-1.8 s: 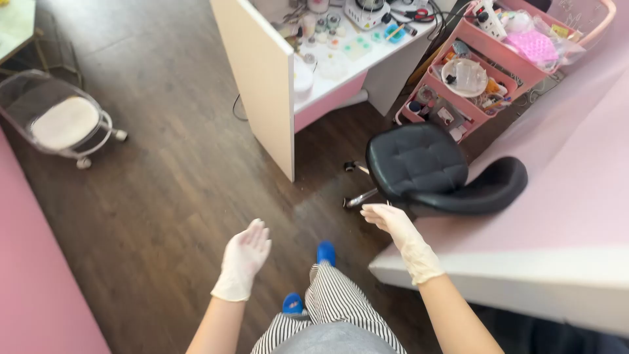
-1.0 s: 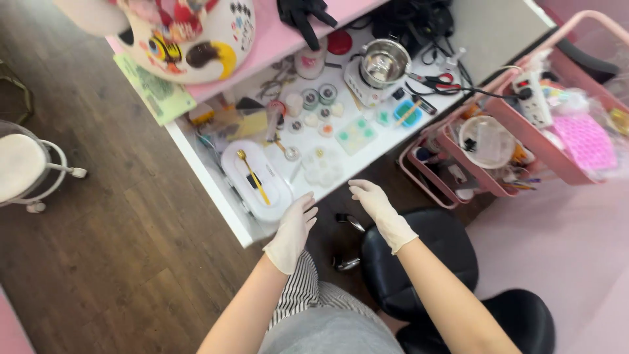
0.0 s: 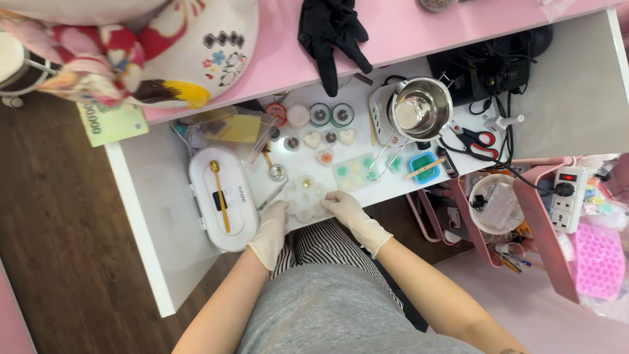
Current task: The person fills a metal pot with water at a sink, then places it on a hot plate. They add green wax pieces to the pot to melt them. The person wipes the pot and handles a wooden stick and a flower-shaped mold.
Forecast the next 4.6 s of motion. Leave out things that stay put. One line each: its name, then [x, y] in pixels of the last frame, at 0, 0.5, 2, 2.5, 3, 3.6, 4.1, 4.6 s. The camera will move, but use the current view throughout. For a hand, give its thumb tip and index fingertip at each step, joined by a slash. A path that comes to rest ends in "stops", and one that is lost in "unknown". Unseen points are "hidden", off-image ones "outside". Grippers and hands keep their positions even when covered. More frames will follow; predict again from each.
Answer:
steel melting pot with wire handle: [421, 108] [421, 108] outside outside outside outside outside outside
left hand: [287, 202]/[290, 204] [275, 204]/[271, 200] outside outside outside outside outside outside
right hand: [322, 203]/[326, 199] [366, 185]/[360, 169] outside outside outside outside outside outside

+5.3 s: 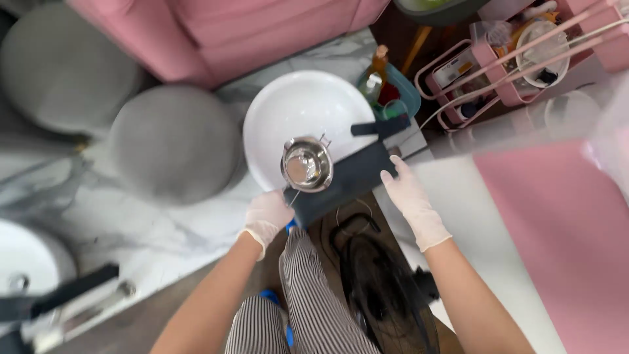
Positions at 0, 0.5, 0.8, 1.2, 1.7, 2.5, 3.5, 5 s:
steel melting pot with wire handle: [307, 164] [324, 139] [335, 136] [346, 135] [346, 138] [344, 139] [346, 143] [303, 128]
black faucet lever: [394, 125] [394, 128] [396, 129] [397, 128] [399, 127] [401, 127] [401, 127] [383, 113]
left hand: [287, 212]/[281, 206] [308, 170]/[304, 167] [318, 165]/[313, 163] [324, 164]/[320, 164] [321, 165]/[317, 164] [318, 165]/[315, 164] [320, 169]/[316, 167] [269, 172]/[259, 172]
right hand: [384, 174]/[393, 157] [374, 145]/[392, 127] [381, 146]/[394, 129] [384, 144]/[397, 129] [390, 144]/[401, 129] [392, 144]/[403, 129] [394, 145]/[404, 130] [373, 140]/[380, 126]

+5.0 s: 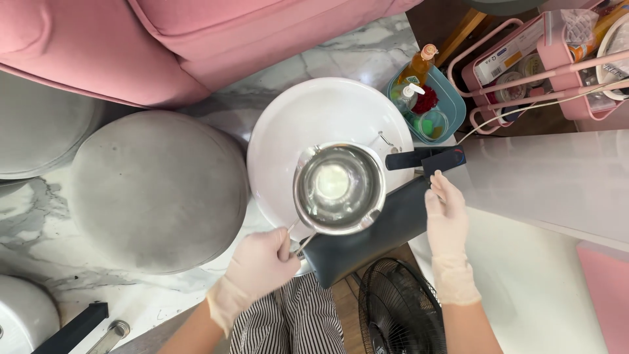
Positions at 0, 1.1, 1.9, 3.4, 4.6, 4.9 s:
steel melting pot with wire handle: [339, 188] [336, 162] [336, 159] [383, 166] [369, 169] [358, 163]
left hand: [292, 256]/[278, 259] [314, 207]/[308, 208] [316, 197]/[312, 199] [350, 197]/[346, 197] [341, 200]/[336, 200] [331, 197]/[330, 200]
right hand: [428, 195]/[438, 175] [422, 165]/[450, 150] [423, 164]/[451, 149] [437, 161]/[457, 146] [439, 161]/[458, 147] [419, 170]/[449, 149]

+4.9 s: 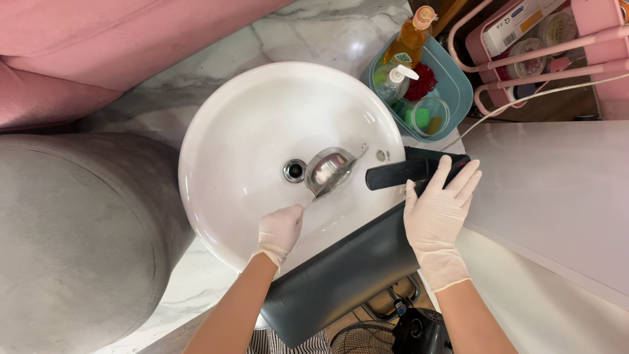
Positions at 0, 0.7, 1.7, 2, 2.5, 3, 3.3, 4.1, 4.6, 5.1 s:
steel melting pot with wire handle: [330, 170] [328, 165] [342, 172] [340, 171] [338, 171] [340, 171] [341, 171] [310, 319] outside outside
left hand: [298, 216]/[297, 220] [304, 208]/[294, 213] [307, 215]/[299, 216] [307, 215]/[297, 217] [303, 215]/[295, 216] [302, 214]/[294, 216] [303, 214]/[296, 215] outside outside outside
right hand: [406, 186]/[447, 158] [407, 184]/[446, 157] [428, 181]/[454, 154] [429, 181]/[454, 154] [430, 179]/[456, 153] [431, 178]/[455, 153] [428, 180]/[455, 154] outside/[331, 320] outside outside

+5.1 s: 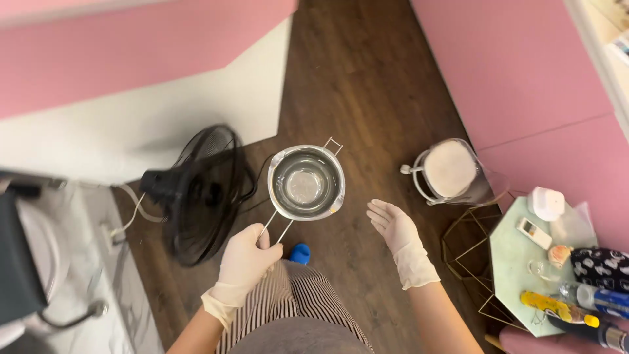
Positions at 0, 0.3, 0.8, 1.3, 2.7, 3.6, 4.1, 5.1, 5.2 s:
steel melting pot with wire handle: [307, 183] [376, 104] outside outside outside outside outside outside outside
left hand: [281, 246]/[261, 253] [344, 155]/[330, 156] outside outside outside outside outside outside outside
right hand: [389, 205]/[374, 201] [416, 142]/[398, 141] outside outside outside outside outside outside outside

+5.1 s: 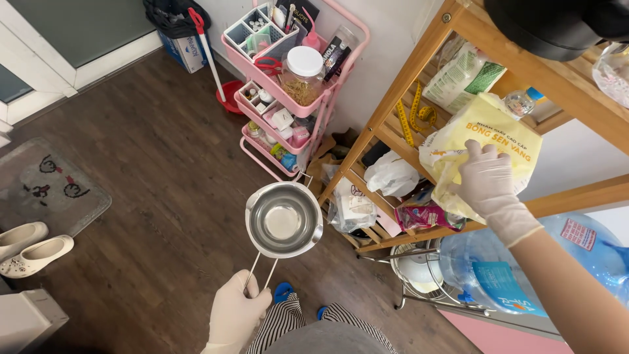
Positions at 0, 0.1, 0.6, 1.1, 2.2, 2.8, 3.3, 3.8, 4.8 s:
steel melting pot with wire handle: [284, 219] [282, 219] [275, 221] [287, 224] [318, 224] [317, 222] [304, 226] [280, 278] outside
yellow tissue pack: [480, 157] [478, 156] [480, 154] [481, 153] [486, 149] [502, 155] [536, 153] [536, 153] hidden
white paper tissue: hidden hidden hidden hidden hidden [479, 131] [438, 167] [324, 259] outside
left hand: [269, 291]/[254, 300] [268, 290]/[252, 299] [262, 293]/[246, 303] [277, 293]/[263, 307] [309, 296]/[298, 305] [310, 294]/[299, 306] [311, 303]/[299, 314] [327, 346]/outside outside
right hand: [451, 190]/[471, 171] [458, 181]/[464, 168] [464, 173]/[470, 166] [454, 168]/[452, 162] [465, 167]/[468, 162] [483, 142]/[487, 140] [491, 157]/[460, 128] [333, 241]/[324, 235] outside

